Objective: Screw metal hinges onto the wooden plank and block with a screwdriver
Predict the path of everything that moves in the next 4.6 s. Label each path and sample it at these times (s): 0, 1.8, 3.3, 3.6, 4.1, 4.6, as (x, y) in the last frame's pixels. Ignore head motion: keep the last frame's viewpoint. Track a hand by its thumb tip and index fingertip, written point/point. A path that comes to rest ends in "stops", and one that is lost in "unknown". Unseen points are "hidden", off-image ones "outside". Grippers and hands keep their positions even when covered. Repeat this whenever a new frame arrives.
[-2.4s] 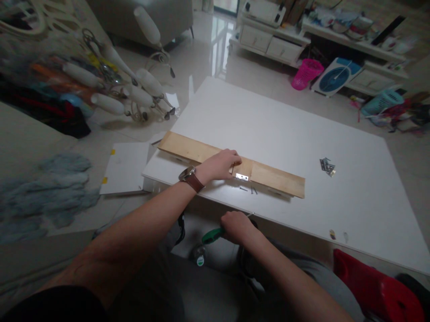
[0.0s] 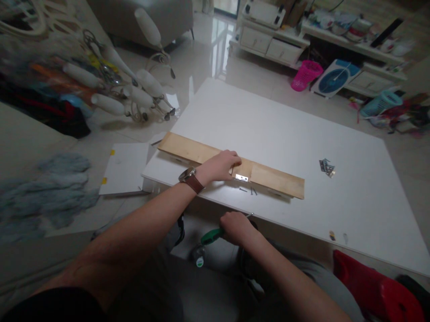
green-handled screwdriver: (215, 234) (247, 185) (261, 156) stops
left hand: (231, 173)/(239, 169) (235, 174)/(239, 170) (231, 173)/(240, 170) (232, 173)/(238, 171) (231, 174)/(238, 173) (242, 176)/(247, 176)
right hand: (223, 230)/(224, 228) (246, 189)/(237, 186) (247, 163)/(259, 158) (249, 163)/(258, 156) (250, 163)/(264, 152) (254, 163)/(264, 148)

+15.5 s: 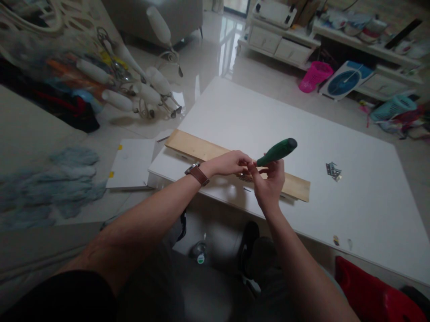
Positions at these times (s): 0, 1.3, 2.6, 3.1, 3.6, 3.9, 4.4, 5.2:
green-handled screwdriver: (274, 154) (274, 149) (290, 159) (253, 169) (246, 171) (246, 172) stops
left hand: (246, 172)/(249, 176) (248, 172)/(250, 175) (242, 174)/(243, 177) (239, 177)/(245, 170) stops
right hand: (251, 164)/(263, 160) (253, 164)/(263, 158) (274, 168)/(282, 165) (244, 171)/(246, 175) (242, 175)/(241, 176) (241, 175)/(241, 175) (243, 177)/(239, 174) (243, 178)/(242, 177)

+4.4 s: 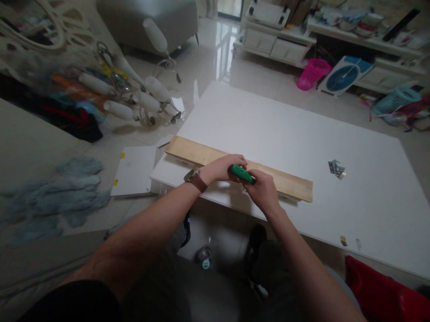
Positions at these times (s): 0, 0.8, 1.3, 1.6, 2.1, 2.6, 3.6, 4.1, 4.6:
green-handled screwdriver: (246, 176) (247, 178) (246, 179) (245, 177) (246, 177) (245, 179) (239, 180) stops

